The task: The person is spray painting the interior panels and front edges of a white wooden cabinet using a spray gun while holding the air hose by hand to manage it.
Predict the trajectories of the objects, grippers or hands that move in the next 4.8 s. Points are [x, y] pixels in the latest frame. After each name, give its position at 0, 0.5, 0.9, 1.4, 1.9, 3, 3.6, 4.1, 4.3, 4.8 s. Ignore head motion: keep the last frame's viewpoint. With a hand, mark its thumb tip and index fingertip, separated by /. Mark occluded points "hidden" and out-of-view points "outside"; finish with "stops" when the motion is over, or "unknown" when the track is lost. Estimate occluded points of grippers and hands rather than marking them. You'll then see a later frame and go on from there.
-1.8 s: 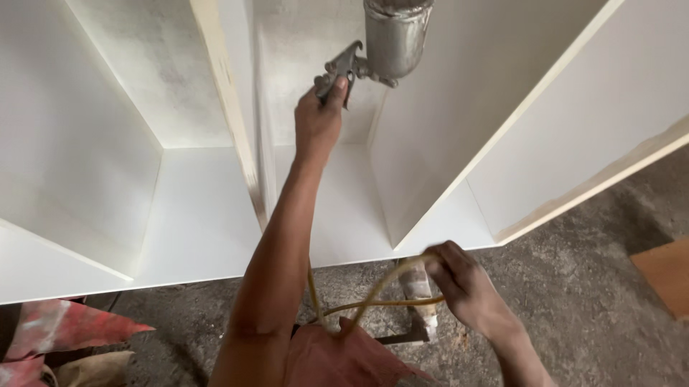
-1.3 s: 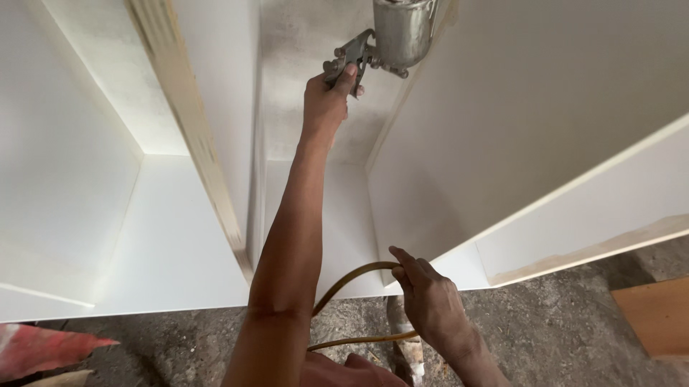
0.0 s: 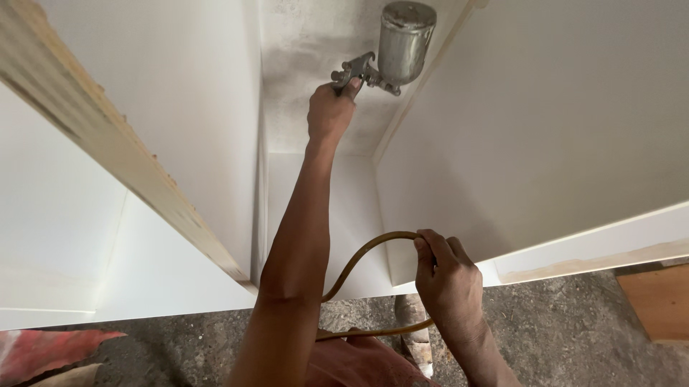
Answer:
metal spray gun with paint cup: [388, 70] [404, 13] [398, 63] [380, 96] [378, 104] [378, 120] [372, 134] [380, 106] [376, 121] [370, 142]
yellow air hose: [385, 236] [387, 237] [389, 239] [387, 245] [389, 248] stops
left hand: [358, 79]/[355, 104] [377, 23]/[375, 56] [367, 76]/[363, 100] [353, 108]/[349, 129] [353, 115]/[350, 134] [352, 129]/[349, 145] [349, 143]/[344, 157] [356, 119]/[353, 135] [352, 130]/[349, 144] [349, 151]/[343, 164]
right hand: [419, 240]/[424, 235] [424, 243]/[427, 235] [427, 243]/[430, 237] [429, 247]/[432, 241] [431, 251]/[435, 245] [432, 253]/[435, 248] stops

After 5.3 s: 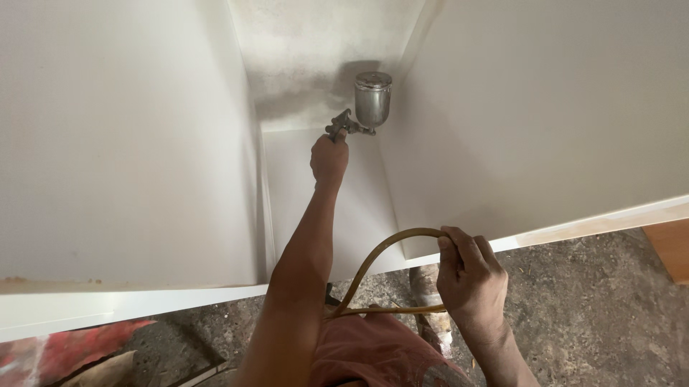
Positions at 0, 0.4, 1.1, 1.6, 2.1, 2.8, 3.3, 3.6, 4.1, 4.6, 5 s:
metal spray gun with paint cup: [364, 118] [365, 98] [378, 11] [375, 78] [378, 72] outside outside outside outside outside outside
yellow air hose: [397, 236] [400, 232] [417, 232] [415, 237] [416, 234] [432, 227] [442, 222] [440, 226] [434, 231] [436, 225] [441, 212]
left hand: [344, 131]/[340, 146] [344, 113]/[342, 129] [349, 40]/[355, 68] [350, 95]/[348, 115] [354, 90]/[353, 115] outside/[400, 3] outside outside outside/[377, 32] outside outside
right hand: [446, 237]/[448, 230] [450, 233]/[453, 224] [479, 232]/[481, 222] [477, 236]/[479, 226] [478, 236]/[481, 224] [510, 233]/[514, 220] [523, 235]/[526, 222] [522, 236]/[523, 221] [509, 235]/[511, 223] [512, 236]/[512, 222] [524, 225]/[527, 212]

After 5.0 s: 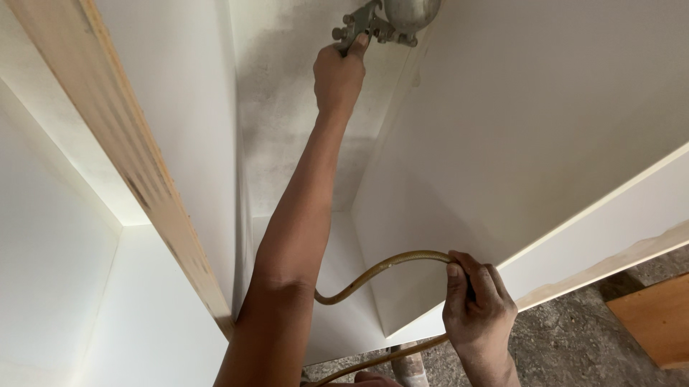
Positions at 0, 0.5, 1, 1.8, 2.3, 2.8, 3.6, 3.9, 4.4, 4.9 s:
metal spray gun with paint cup: [394, 24] outside [388, 24] [363, 75] [365, 5] [373, 57] [369, 71] [376, 43] [380, 42] [372, 93]
yellow air hose: [395, 259] [398, 251] [396, 260] [384, 270] [385, 265] [386, 273] stops
left hand: [365, 37]/[365, 69] outside/[377, 9] [359, 40]/[360, 71] [340, 89]/[341, 117] [359, 2]/[360, 42] [348, 74]/[350, 101] [345, 86]/[347, 112] [349, 60]/[352, 87] [353, 59]/[356, 86] [347, 106]/[349, 129]
right hand: [455, 264]/[456, 254] [459, 260]/[462, 249] [453, 263]/[455, 253] [439, 268]/[440, 260] [442, 269]/[445, 259] [442, 272]/[444, 262] [442, 275]/[444, 265] stops

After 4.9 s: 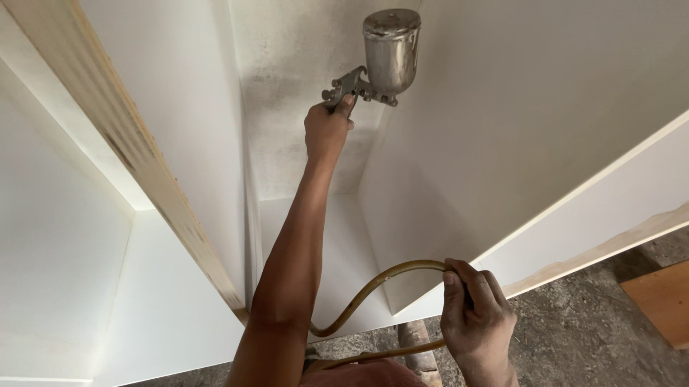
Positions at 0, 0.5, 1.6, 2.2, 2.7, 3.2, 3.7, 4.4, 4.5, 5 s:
metal spray gun with paint cup: [376, 83] [393, 49] [376, 166] [472, 225] [455, 239] [466, 176] [391, 88] [361, 65] [360, 63] [343, 51]
yellow air hose: [392, 271] [393, 268] [368, 385] [255, 348] [328, 383] [384, 329] [346, 299] [366, 213] [363, 212] [360, 194]
left hand: [350, 96]/[353, 120] [366, 64]/[365, 91] [337, 195]/[330, 183] [383, 261]/[376, 219] [383, 309]/[381, 262] [366, 346]/[362, 344] [338, 309]/[348, 317] [346, 288]/[352, 280] [348, 290]/[351, 282] [340, 279]/[346, 280]
right hand: [451, 271]/[453, 261] [452, 271]/[454, 261] outside/[422, 385] [375, 313]/[396, 251] [371, 265]/[384, 245] [405, 215]/[405, 222] [350, 126]/[371, 137] [319, 100]/[349, 120] [317, 97]/[346, 119] [301, 88]/[332, 105]

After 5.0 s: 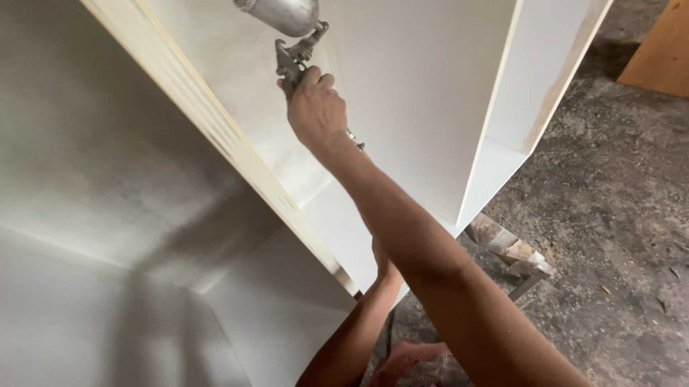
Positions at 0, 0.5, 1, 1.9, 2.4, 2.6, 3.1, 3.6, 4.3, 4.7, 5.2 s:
metal spray gun with paint cup: [297, 30] [368, 62] [304, 60] [341, 104] [320, 170] [292, 183] [176, 95] [186, 76] [229, 106] [248, 142] [241, 132]
yellow air hose: [366, 155] [410, 237] [385, 187] [394, 254] [403, 322] [397, 324] [318, 293] [306, 244] [322, 273] [332, 282] [330, 275]
left hand: [398, 230]/[402, 229] [408, 268]/[409, 271] [427, 255]/[416, 240] [406, 245]/[398, 240] [337, 228]/[329, 211] [323, 229]/[317, 218] [180, 138]/[211, 160] [160, 54]/[185, 76] [218, 131]/[230, 154] [238, 163]/[248, 182] [231, 153]/[242, 173]
right hand: [281, 83]/[312, 83] [358, 100]/[371, 112] [301, 109]/[327, 106] [327, 141]/[350, 142] [333, 234]/[329, 206] [325, 256]/[317, 212] [351, 336]/[358, 343] [364, 267]/[370, 272] [373, 274]/[383, 278] [378, 270]/[388, 274] [382, 265]/[392, 269]

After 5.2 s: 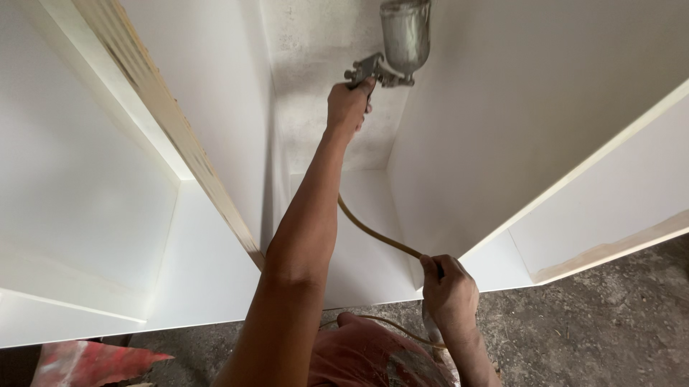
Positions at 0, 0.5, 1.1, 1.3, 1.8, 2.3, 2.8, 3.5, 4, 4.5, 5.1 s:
metal spray gun with paint cup: [394, 65] [391, 62] [376, 132] [375, 141] [372, 146] [392, 87] outside outside outside outside outside
yellow air hose: [376, 234] [377, 236] [374, 263] [373, 267] [376, 269] [387, 239] [415, 187] [435, 167] [437, 168] [461, 145] [436, 185]
left hand: [372, 77]/[369, 100] [372, 81]/[370, 102] [362, 143]/[361, 161] [360, 152]/[359, 167] [358, 158]/[356, 176] [372, 103]/[372, 122] outside outside outside outside outside/[394, 8]
right hand: [426, 259]/[431, 268] [428, 264]/[433, 273] [421, 277]/[425, 285] [419, 280]/[424, 290] [421, 283]/[427, 292] [441, 262]/[446, 272] [471, 239]/[474, 249] [486, 236]/[487, 245] [490, 236]/[491, 246] [502, 230]/[502, 241] [504, 247]/[505, 258]

